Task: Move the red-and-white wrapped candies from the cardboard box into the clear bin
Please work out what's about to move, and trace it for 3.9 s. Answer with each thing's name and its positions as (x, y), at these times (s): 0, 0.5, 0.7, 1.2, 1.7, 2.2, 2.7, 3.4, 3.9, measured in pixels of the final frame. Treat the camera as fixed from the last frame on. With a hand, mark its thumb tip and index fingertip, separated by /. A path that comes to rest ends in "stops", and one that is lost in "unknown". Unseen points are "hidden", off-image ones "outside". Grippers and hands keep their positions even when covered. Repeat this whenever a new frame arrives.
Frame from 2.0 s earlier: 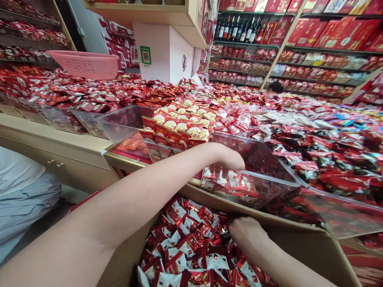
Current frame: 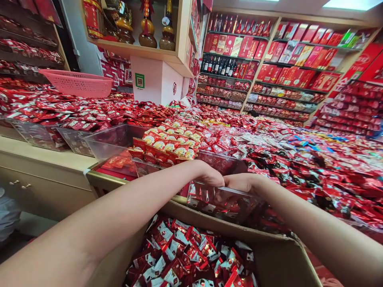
left hand: (222, 200)/(221, 204) (226, 203)/(222, 209) (226, 203)/(225, 210) (222, 200)/(225, 208) (224, 201)/(224, 208) (223, 203)/(218, 209) (226, 202)/(217, 209) (229, 203)/(223, 208) (231, 201)/(223, 209)
right hand: (217, 202)/(216, 205) (223, 200)/(227, 206) (234, 187)/(237, 191) outside/(236, 281) (265, 186)/(264, 188) (235, 201)/(232, 198) (226, 205)/(227, 208) (233, 209)/(234, 209) (230, 210)/(231, 208)

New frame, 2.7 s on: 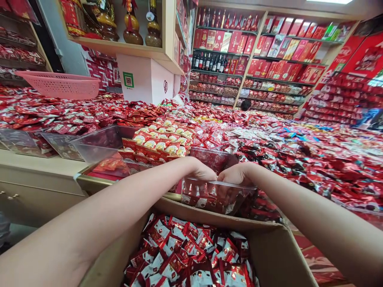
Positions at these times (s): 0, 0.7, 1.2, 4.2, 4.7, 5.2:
left hand: (217, 197)/(209, 204) (220, 197)/(215, 203) (222, 195)/(216, 204) (164, 253)/(161, 255) (167, 242)/(169, 245) (200, 164)/(198, 162)
right hand: (218, 200)/(220, 202) (225, 203)/(226, 203) (222, 204)/(224, 202) (222, 186)/(218, 189) (218, 189)/(219, 195) (220, 192)/(220, 198)

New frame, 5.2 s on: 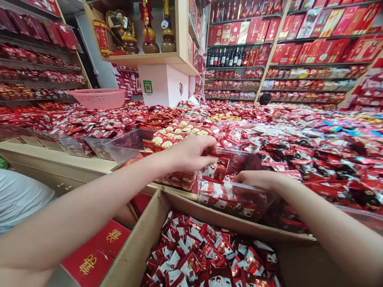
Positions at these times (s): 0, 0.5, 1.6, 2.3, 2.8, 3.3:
left hand: (215, 162)/(213, 160) (210, 168)/(222, 168) (224, 196)/(221, 197) (227, 196)/(225, 200) (220, 187)/(226, 186) (189, 207)/(183, 212)
right hand: (238, 193)/(238, 199) (237, 193)/(240, 199) (237, 194)/(238, 199) (235, 192)/(233, 194) (234, 188)/(231, 192) unknown

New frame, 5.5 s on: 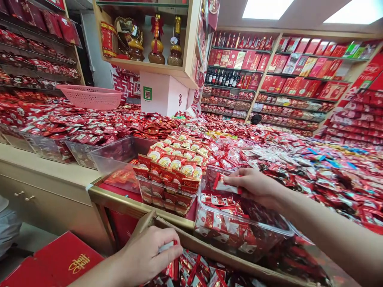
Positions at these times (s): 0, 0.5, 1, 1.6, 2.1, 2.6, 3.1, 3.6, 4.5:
red-and-white wrapped candy: (226, 184) (208, 192) hidden hidden hidden hidden hidden hidden hidden
red-and-white wrapped candy: (168, 254) (169, 252) (169, 250) (220, 224) (225, 182) hidden hidden hidden hidden
right hand: (223, 177)/(231, 180) (205, 191)/(207, 193) (207, 193)/(212, 192) (230, 207)/(233, 218) (232, 174)/(234, 178) (215, 184)/(217, 184) (215, 195)/(219, 192) unknown

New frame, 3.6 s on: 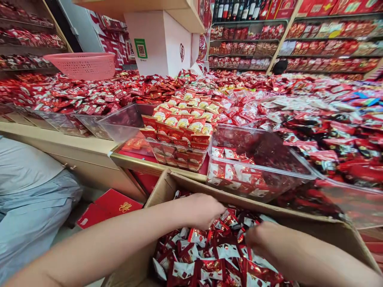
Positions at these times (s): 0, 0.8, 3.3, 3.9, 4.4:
left hand: (214, 220)/(220, 218) (230, 211)/(227, 209) (206, 243)/(210, 234) (197, 227)/(206, 217) (215, 214)/(219, 212)

